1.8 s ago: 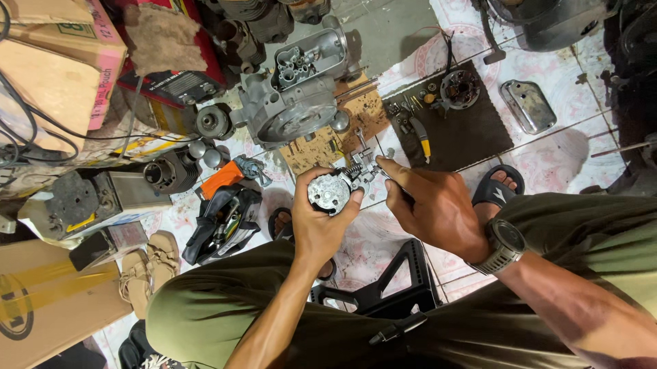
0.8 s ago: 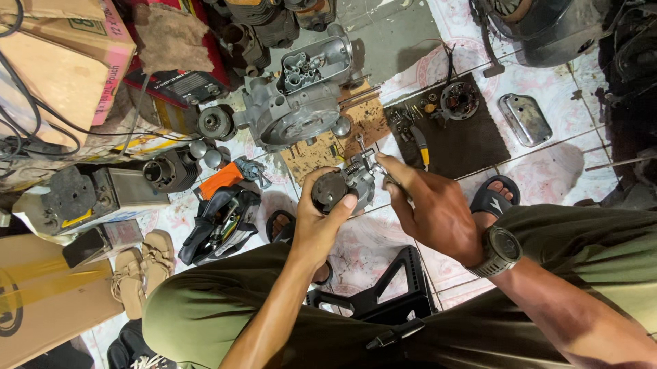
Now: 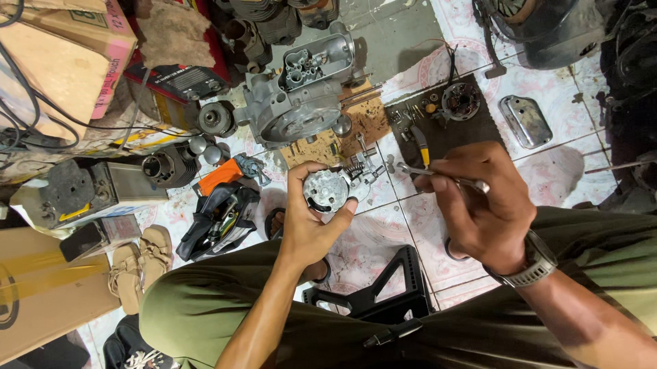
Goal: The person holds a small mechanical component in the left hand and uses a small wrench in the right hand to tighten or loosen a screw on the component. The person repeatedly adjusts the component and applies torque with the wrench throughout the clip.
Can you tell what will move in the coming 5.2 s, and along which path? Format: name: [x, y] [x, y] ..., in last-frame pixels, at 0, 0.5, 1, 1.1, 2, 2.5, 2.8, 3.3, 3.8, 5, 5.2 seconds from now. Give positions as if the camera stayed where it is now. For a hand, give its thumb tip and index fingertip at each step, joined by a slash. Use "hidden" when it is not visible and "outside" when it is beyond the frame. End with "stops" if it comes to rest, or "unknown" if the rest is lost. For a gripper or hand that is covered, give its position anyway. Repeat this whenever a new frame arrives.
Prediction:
small silver wrench: [439, 175] [414, 192] [403, 181] [399, 177] [405, 177] [408, 185] [402, 185] [413, 179] [411, 185] stops
left hand: [348, 203]/[323, 170] [354, 205]/[327, 172] [342, 198]/[310, 167] [345, 198]/[311, 165] [345, 200]/[313, 166] [351, 201]/[318, 169] [354, 209]/[325, 173] [344, 199]/[312, 165] [351, 205]/[321, 169] [348, 200]/[314, 165] [352, 206]/[321, 168]
right hand: [441, 179]/[440, 167] [412, 193]/[409, 180] [403, 188]/[394, 183] [398, 181]/[393, 175] [404, 182]/[403, 178] [401, 183]/[401, 180] [395, 184]/[399, 182] [415, 182]/[412, 178] [408, 183]/[405, 183] stops

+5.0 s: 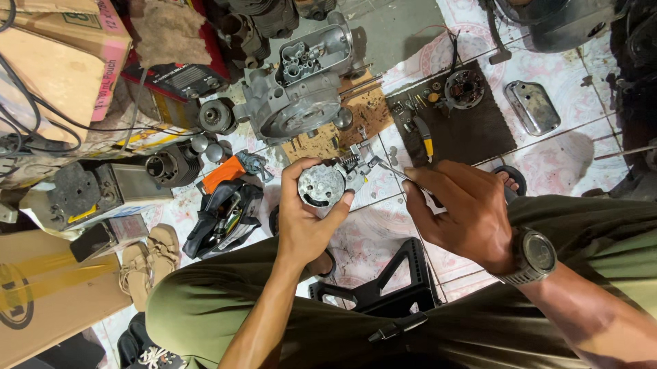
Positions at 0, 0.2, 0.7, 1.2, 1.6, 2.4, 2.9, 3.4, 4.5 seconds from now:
small silver wrench: [407, 178] [406, 180] [403, 181] [412, 163] [407, 181] stops
left hand: [347, 196]/[312, 161] [351, 202]/[318, 165] [352, 203]/[320, 166] [340, 197]/[306, 161] [350, 199]/[316, 163] [351, 209]/[322, 169] [345, 200]/[313, 164] [351, 204]/[324, 171] [347, 200]/[316, 167]
right hand: [404, 179]/[405, 181] [403, 180]/[405, 182] [401, 180]/[402, 177] [421, 173]/[409, 157] [410, 188]/[405, 188] [402, 177]/[409, 178] [411, 181]/[406, 180] stops

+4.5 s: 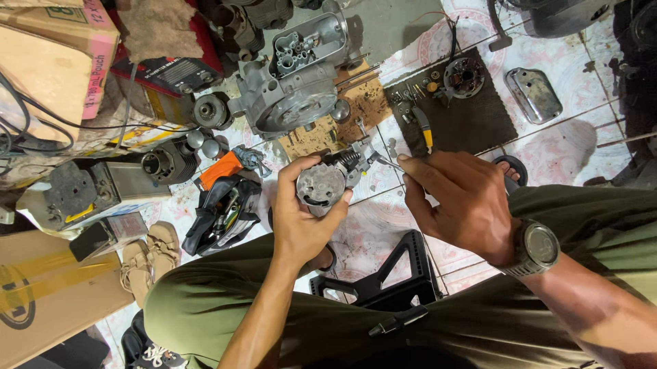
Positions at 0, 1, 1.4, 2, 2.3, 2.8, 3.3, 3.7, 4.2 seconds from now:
small metal carburetor with spring: [327, 179] [318, 177] [326, 179] [340, 185] [324, 177] [332, 179] [337, 182] [321, 175] [326, 175]
left hand: [344, 195]/[312, 161] [337, 197]/[294, 160] [341, 194]/[298, 164] [358, 207]/[319, 166] [341, 194]/[300, 158] [349, 196]/[312, 164] [353, 200]/[316, 163] [338, 190]/[297, 156] [342, 192]/[303, 158]

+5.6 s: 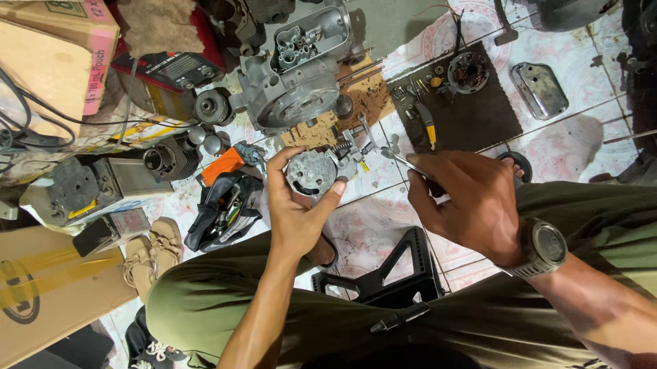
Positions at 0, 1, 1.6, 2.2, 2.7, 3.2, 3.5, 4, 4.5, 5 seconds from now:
small metal carburetor with spring: [320, 170] [346, 181] [327, 172] [334, 176] [325, 172] [340, 178] [336, 176] [325, 171] [336, 177] [346, 180]
left hand: [341, 187]/[299, 152] [360, 202]/[328, 159] [346, 191]/[303, 155] [347, 194]/[309, 156] [340, 188]/[299, 153] [357, 194]/[321, 160] [352, 194]/[316, 158] [341, 188]/[299, 153] [352, 194]/[313, 158] [359, 200]/[330, 159]

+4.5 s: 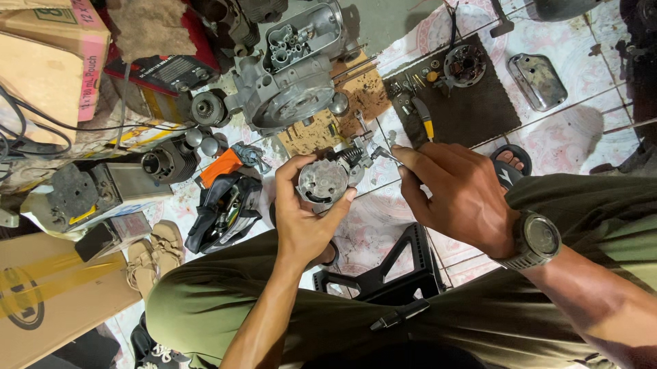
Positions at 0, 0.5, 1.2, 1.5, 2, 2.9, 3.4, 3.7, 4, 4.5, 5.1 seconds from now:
left hand: [346, 194]/[305, 158] [352, 199]/[322, 159] [343, 190]/[303, 156] [353, 196]/[312, 160] [339, 190]/[296, 152] [338, 192]/[295, 157] [333, 190]/[293, 153] [337, 189]/[294, 156] [347, 194]/[306, 161] [344, 194]/[323, 161] [347, 193]/[303, 160]
right hand: [401, 167]/[395, 160] [400, 165]/[396, 164] [400, 174]/[396, 168] [397, 174]/[393, 168] [399, 169]/[394, 162] [401, 169]/[397, 166] [407, 168]/[409, 175] [400, 166]/[401, 174] [401, 166]/[401, 172] [404, 162]/[405, 161] [401, 161]/[399, 159]

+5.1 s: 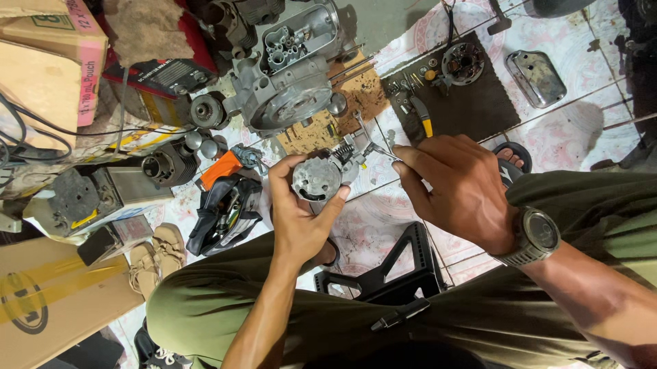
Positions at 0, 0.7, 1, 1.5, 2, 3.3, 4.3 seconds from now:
small metal carburetor with spring: [324, 174] [340, 181] [319, 172] [324, 175] [332, 179] [331, 178] [324, 174]
small silver wrench: [397, 159] [395, 162] [398, 153] [396, 158] [394, 161] [397, 161] [412, 155]
left hand: [344, 194]/[299, 162] [347, 202]/[322, 166] [334, 193]/[294, 157] [340, 191]/[301, 161] [351, 195]/[317, 166] [348, 195]/[313, 168] [336, 195]/[289, 154]
right hand: [396, 161]/[394, 159] [397, 160]/[397, 160] [405, 155]/[397, 157] [397, 159]/[396, 164] [397, 164]/[395, 164] [399, 163]/[398, 166] [405, 155]/[410, 160]

